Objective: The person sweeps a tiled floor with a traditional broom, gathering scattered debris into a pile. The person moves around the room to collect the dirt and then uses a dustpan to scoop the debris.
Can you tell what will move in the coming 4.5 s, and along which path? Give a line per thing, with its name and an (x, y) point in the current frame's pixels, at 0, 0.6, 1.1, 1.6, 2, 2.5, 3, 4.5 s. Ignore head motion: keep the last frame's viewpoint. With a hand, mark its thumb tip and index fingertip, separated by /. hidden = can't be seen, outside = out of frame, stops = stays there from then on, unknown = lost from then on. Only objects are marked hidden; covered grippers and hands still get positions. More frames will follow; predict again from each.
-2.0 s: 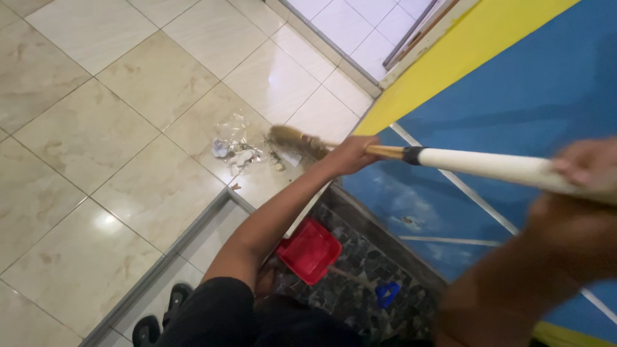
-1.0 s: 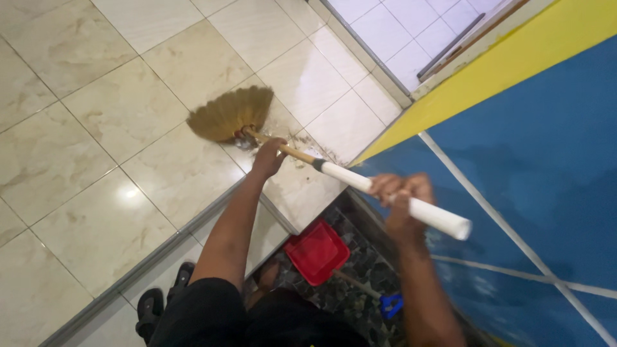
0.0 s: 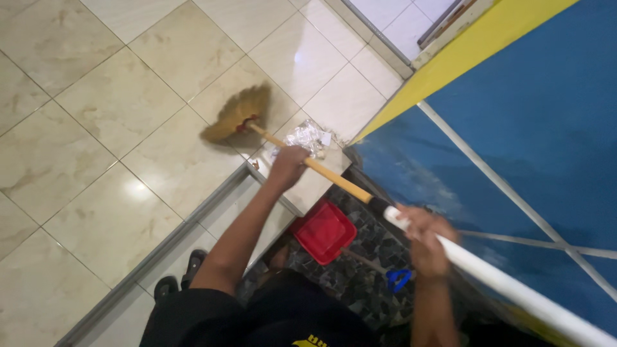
straw broom with white handle: (333, 177) (347, 195) (351, 194) (377, 212) (397, 176) (388, 190) (392, 220) (417, 254)
left hand: (309, 165)/(309, 158) (326, 187)/(325, 180) (329, 186)/(327, 180) (353, 200)/(355, 195) (369, 158)/(372, 148) (367, 179)/(370, 174) (361, 196)/(369, 191) (387, 237)/(386, 230)
right hand: (430, 237)/(419, 238) (419, 231)/(413, 241) (425, 229)/(421, 238) (474, 270)/(459, 275) (526, 276)/(496, 262) (475, 233)/(458, 234) outside/(520, 331) (524, 321)/(517, 329)

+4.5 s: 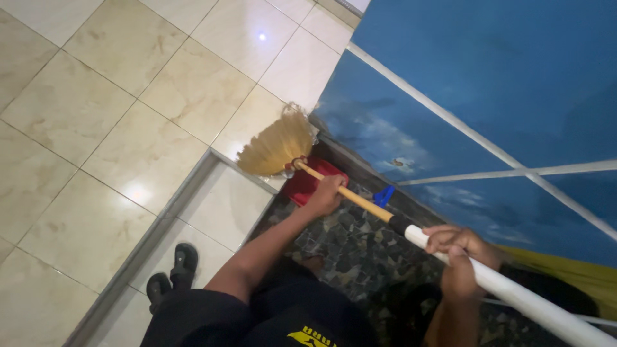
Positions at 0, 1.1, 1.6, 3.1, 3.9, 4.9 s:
straw broom with white handle: (362, 201) (405, 230) (320, 138) (362, 194) (381, 216) (307, 184)
left hand: (343, 194)/(341, 187) (377, 216)/(382, 206) (303, 125)/(308, 117) (338, 179)/(342, 174) (368, 212)/(373, 204) (296, 174)/(298, 163)
right hand: (450, 244)/(447, 253) (588, 337)/(578, 329) (418, 225)/(393, 217) (547, 311)/(523, 301) (498, 307)/(483, 307) (350, 212)/(348, 227)

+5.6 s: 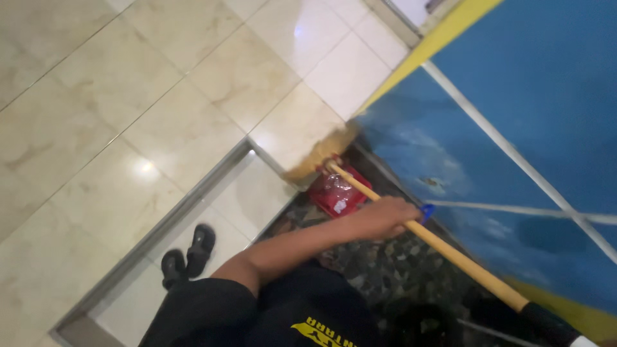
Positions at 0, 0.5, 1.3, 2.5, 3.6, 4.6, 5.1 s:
straw broom with white handle: (424, 234) (255, 189) (401, 249) (285, 263) (300, 290) (159, 131) (209, 39)
left hand: (407, 229)/(418, 221) (229, 184)/(229, 179) (382, 222)/(379, 213) (274, 238)/(275, 235) (284, 275)/(287, 271) (188, 146)/(189, 143) (231, 77)/(229, 75)
right hand: (567, 297)/(549, 294) (362, 197)/(359, 207) outside (386, 313)/(377, 315) outside (242, 124)/(243, 137) (251, 68)/(247, 76)

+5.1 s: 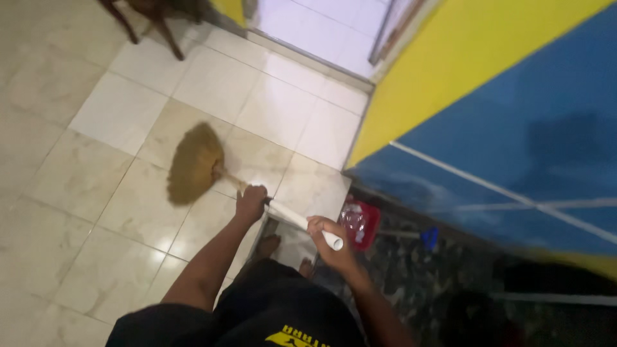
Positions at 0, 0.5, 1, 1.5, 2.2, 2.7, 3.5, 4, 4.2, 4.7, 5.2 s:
straw broom with white handle: (258, 197) (329, 196) (388, 291) (407, 330) (393, 273) (397, 237) (252, 70) (309, 28) (341, 36) outside outside
left hand: (266, 199)/(264, 198) (328, 205)/(329, 198) (375, 301)/(381, 297) (388, 319)/(400, 321) (373, 277)/(380, 275) (377, 242)/(383, 234) (255, 88)/(260, 84) (312, 63)/(315, 49) (353, 76)/(348, 68) (379, 11)/(379, 1) (356, 50)/(358, 46)
right hand: (312, 231)/(312, 236) (357, 254)/(355, 255) outside outside outside outside (306, 83)/(307, 95) (327, 40)/(328, 37) (366, 35)/(367, 31) outside outside

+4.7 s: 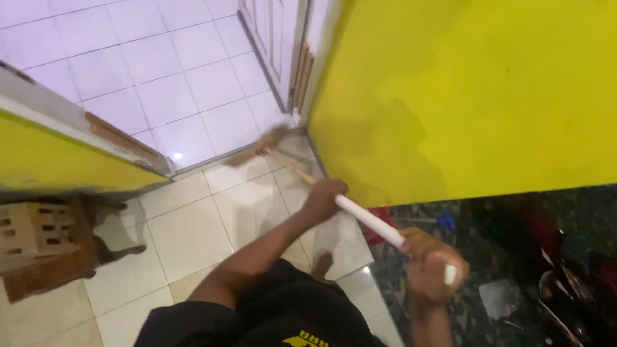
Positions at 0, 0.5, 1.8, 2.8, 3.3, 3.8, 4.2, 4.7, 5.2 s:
straw broom with white handle: (328, 193) (310, 183) (358, 273) (435, 341) outside (399, 322) (442, 317) (394, 296) (278, 215)
left hand: (347, 202)/(342, 195) (324, 195)/(324, 191) (356, 297)/(357, 282) (416, 342)/(418, 333) outside (385, 322)/(388, 312) (428, 322)/(436, 312) (401, 306)/(403, 290) (264, 211)/(262, 199)
right hand: (439, 256)/(418, 265) (355, 216)/(345, 219) outside outside outside outside outside (430, 337)/(448, 313) (343, 176)/(354, 174)

